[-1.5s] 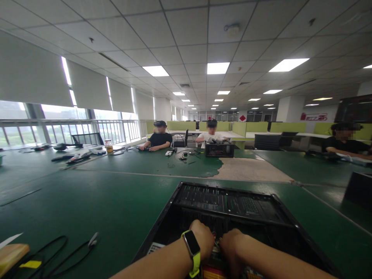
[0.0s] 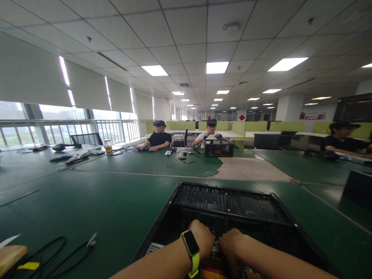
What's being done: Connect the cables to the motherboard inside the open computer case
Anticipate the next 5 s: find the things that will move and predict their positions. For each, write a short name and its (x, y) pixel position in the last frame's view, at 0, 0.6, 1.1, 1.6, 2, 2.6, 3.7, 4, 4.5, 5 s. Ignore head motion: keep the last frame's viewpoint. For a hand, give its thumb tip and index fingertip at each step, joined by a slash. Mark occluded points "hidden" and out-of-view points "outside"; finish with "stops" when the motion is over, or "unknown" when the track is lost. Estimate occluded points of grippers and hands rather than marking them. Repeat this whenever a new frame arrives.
left hand: (207, 254)/(206, 246) (204, 260)/(206, 247) (207, 258)/(206, 245) (206, 259)/(206, 246) (206, 260)/(206, 245) (206, 259)/(205, 246) (207, 259)/(206, 245) (205, 261)/(206, 246) stops

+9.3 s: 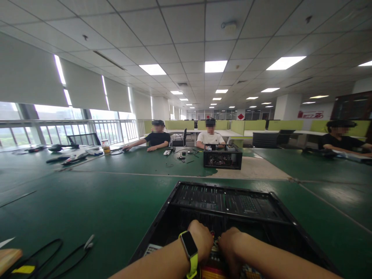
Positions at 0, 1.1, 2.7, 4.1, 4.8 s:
right hand: outside/(228, 255) outside/(230, 258) (242, 278)/(231, 258) (241, 275)/(233, 256) outside/(238, 264)

